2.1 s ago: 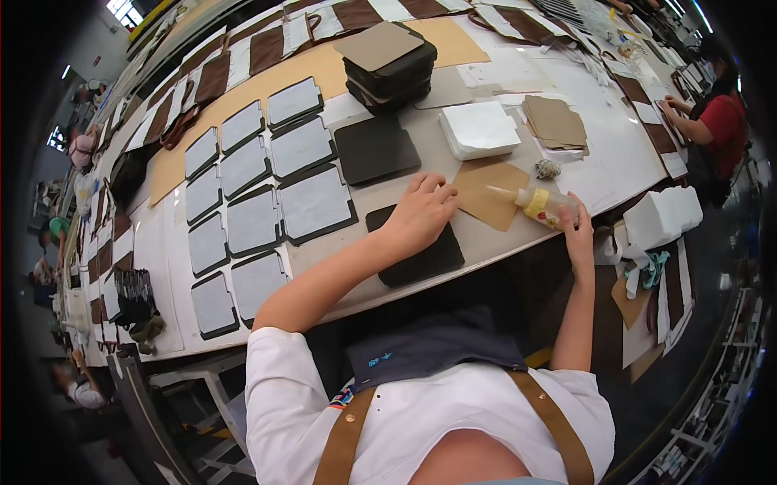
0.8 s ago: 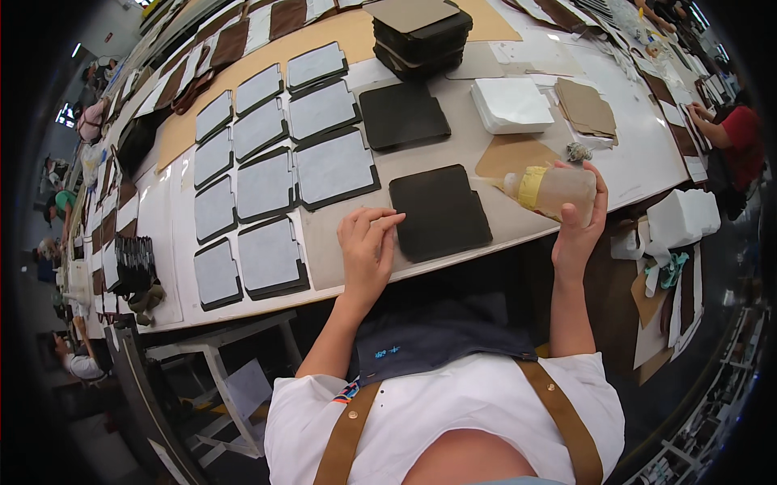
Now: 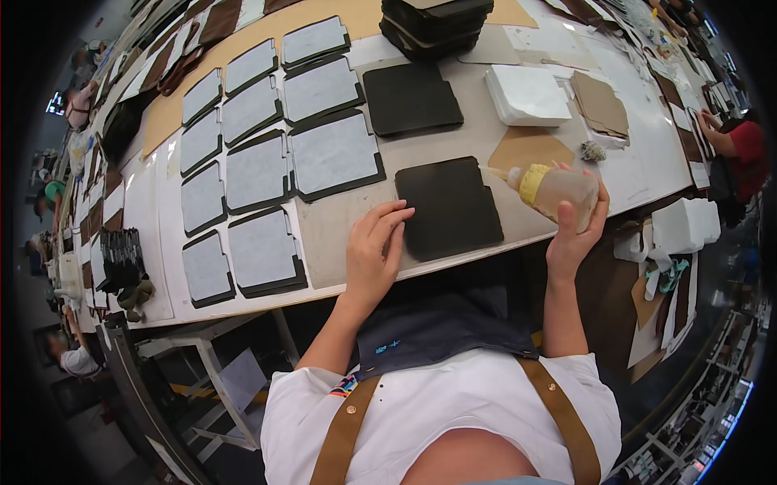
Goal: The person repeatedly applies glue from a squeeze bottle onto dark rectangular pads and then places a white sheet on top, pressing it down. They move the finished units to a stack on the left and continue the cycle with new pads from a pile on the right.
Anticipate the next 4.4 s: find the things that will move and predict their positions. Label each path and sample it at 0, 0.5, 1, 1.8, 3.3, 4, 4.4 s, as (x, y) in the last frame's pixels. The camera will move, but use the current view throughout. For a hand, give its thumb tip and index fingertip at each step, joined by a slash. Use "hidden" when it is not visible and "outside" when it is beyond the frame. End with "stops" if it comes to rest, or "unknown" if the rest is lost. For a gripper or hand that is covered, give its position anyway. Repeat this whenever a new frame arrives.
glue squeeze bottle with yellow label: (555, 192) (551, 195) (548, 199) (498, 205) (476, 165) (570, 139) (557, 140)
left hand: (397, 226)/(408, 211) (397, 225)/(409, 212) (397, 226)/(408, 213) (377, 224)/(387, 215) (371, 222)/(382, 210) stops
right hand: (562, 198)/(585, 172) (556, 204)/(584, 175) (549, 210)/(583, 179) (486, 227)/(532, 180) (494, 164)/(484, 119) (616, 137)/(573, 110) (589, 142)/(571, 105)

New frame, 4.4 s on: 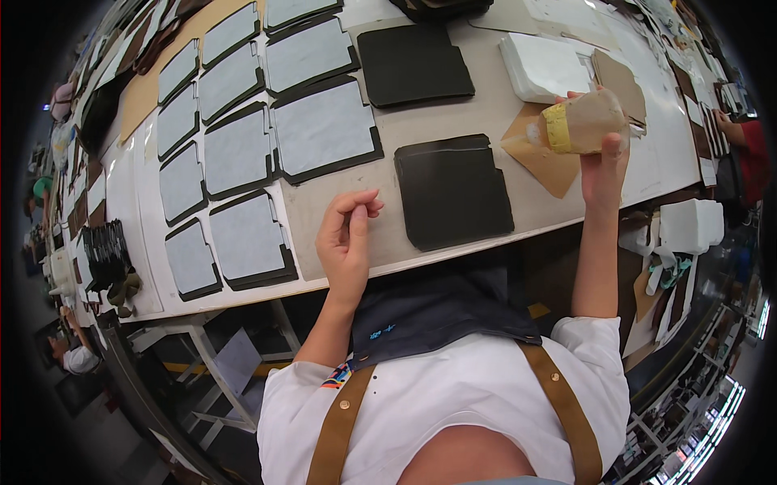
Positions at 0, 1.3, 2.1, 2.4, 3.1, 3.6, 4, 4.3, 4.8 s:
glue squeeze bottle with yellow label: (580, 125) (587, 170) (583, 192) (597, 210) (569, 276) (541, 284) (493, 287) (596, 208) (613, 176)
right hand: (620, 137)/(596, 88) (619, 203)/(609, 121) (619, 228)/(602, 140) (638, 238)/(611, 166) (564, 304)/(616, 267) (520, 317)/(591, 280) (466, 329)/(543, 280) (637, 238)/(612, 187) (639, 196)/(639, 192)

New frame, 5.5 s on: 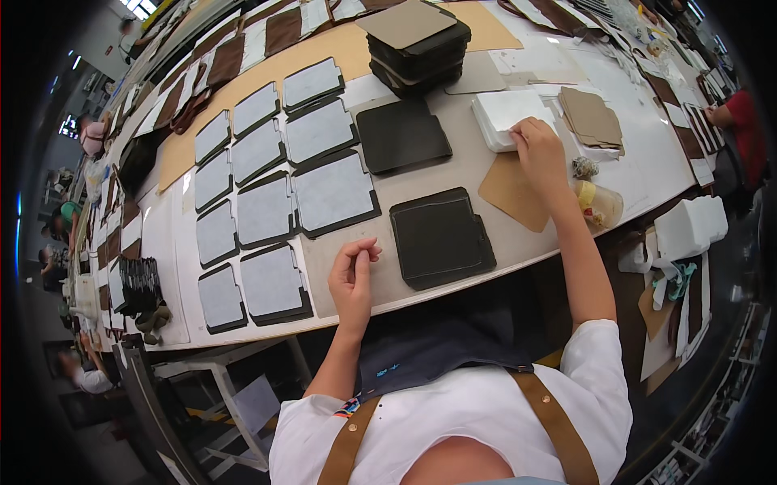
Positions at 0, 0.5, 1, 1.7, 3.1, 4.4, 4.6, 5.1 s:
thin white sheet: (512, 114) (517, 115) (654, 105) (461, 165) (443, 237) stops
left hand: (364, 252)/(373, 240) (473, 171)/(486, 152) (505, 138)/(508, 115) (449, 164)/(463, 162) (414, 251)/(408, 227) (413, 251)/(406, 229) (412, 252)/(404, 230) (402, 251)/(401, 228)
right hand: (514, 135)/(516, 134) (516, 129)/(525, 134) (677, 123)/(668, 119) (506, 177)/(513, 141) (476, 228)/(479, 225) (472, 232)/(469, 215) (472, 231)/(469, 216) (472, 240)/(471, 215)

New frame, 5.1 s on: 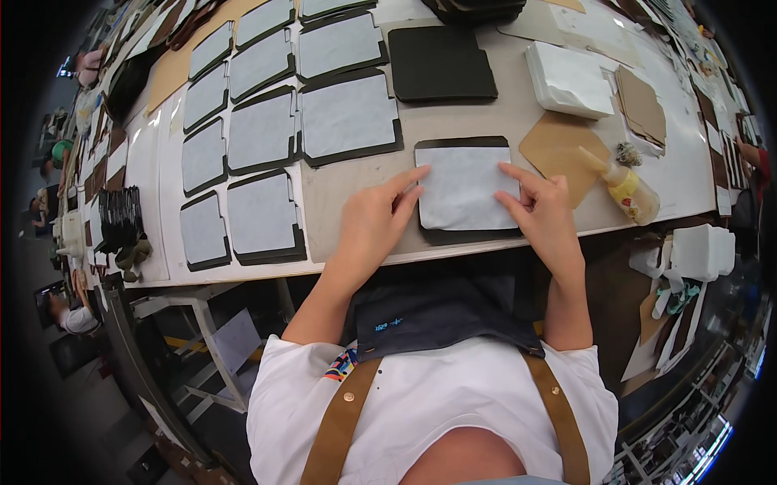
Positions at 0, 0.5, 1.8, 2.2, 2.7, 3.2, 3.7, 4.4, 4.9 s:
left hand: (419, 194)/(422, 168) (418, 197)/(418, 164) (411, 226)/(429, 217) (422, 214)/(427, 209) (420, 210)/(420, 205) (399, 225)/(414, 219) (407, 231)/(449, 212) (393, 234)/(435, 226) (415, 245)/(434, 218)
right hand: (501, 197)/(504, 170) (511, 194)/(521, 155) (475, 227)/(472, 216) (464, 252)/(462, 241) (470, 239)/(472, 228) (473, 237)/(468, 228) (476, 237)/(470, 226) (462, 262)/(452, 232) (490, 267)/(502, 230)

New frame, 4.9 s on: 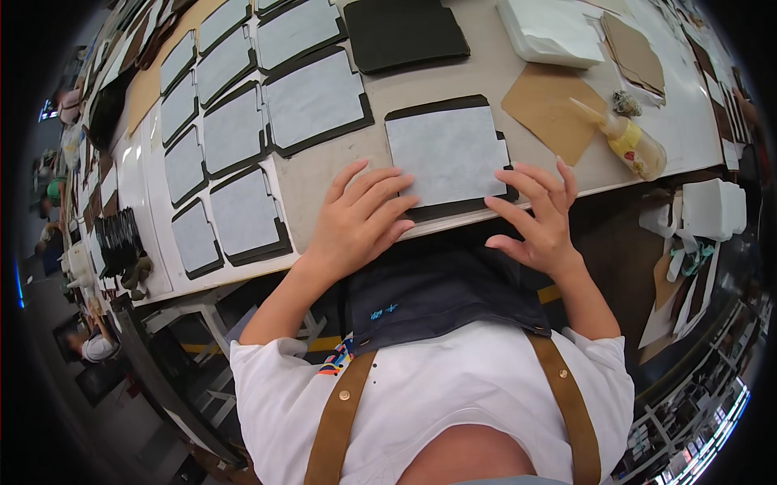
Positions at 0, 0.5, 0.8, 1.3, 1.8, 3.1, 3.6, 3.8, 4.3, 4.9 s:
dark rectangular pad: (448, 156) (448, 156) (448, 156) (447, 157) (451, 161) (184, 108) (176, 109) stops
thin white sheet: (446, 155) (443, 152) (443, 152) (445, 156) (448, 158) (184, 107) (175, 108) stops
left hand: (401, 223)/(417, 192) (510, 224)/(492, 133) (501, 241)/(506, 156) (444, 273)/(448, 202) (358, 193)/(374, 178) (153, 126)/(148, 127) (431, 124)/(434, 101) (447, 131)/(446, 104) (437, 115)/(422, 101) (478, 171)/(489, 110)
right hand: (484, 238)/(492, 197) (535, 202)/(543, 167) (527, 205)/(535, 175) (509, 207)/(514, 200) (514, 200)/(523, 199) (505, 171)/(504, 161) (505, 170)/(507, 153) (504, 171)/(505, 157) (508, 171)/(504, 161) (629, 152)/(654, 145)

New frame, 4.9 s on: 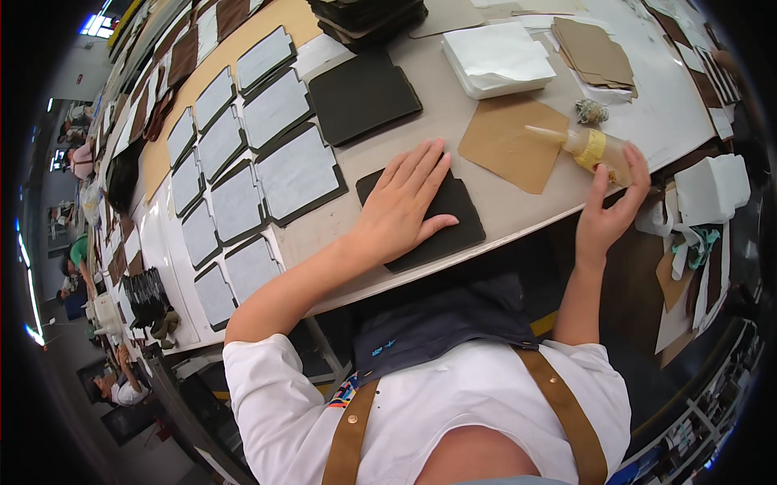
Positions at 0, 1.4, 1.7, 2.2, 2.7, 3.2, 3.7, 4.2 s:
glue squeeze bottle with yellow label: (602, 155) (598, 159) (605, 184) (609, 217) (598, 212) (594, 171) (542, 188) (543, 184)
left hand: (451, 216)/(451, 157) (482, 203)/(469, 151) (482, 202)/(470, 151) unknown
right hand: (596, 164)/(621, 150) (594, 171)/(630, 152) (595, 199)/(637, 180) (617, 225)/(635, 199) (626, 210)/(611, 191) (608, 193)/(630, 144) (538, 206)/(585, 153) (543, 194)/(585, 152)

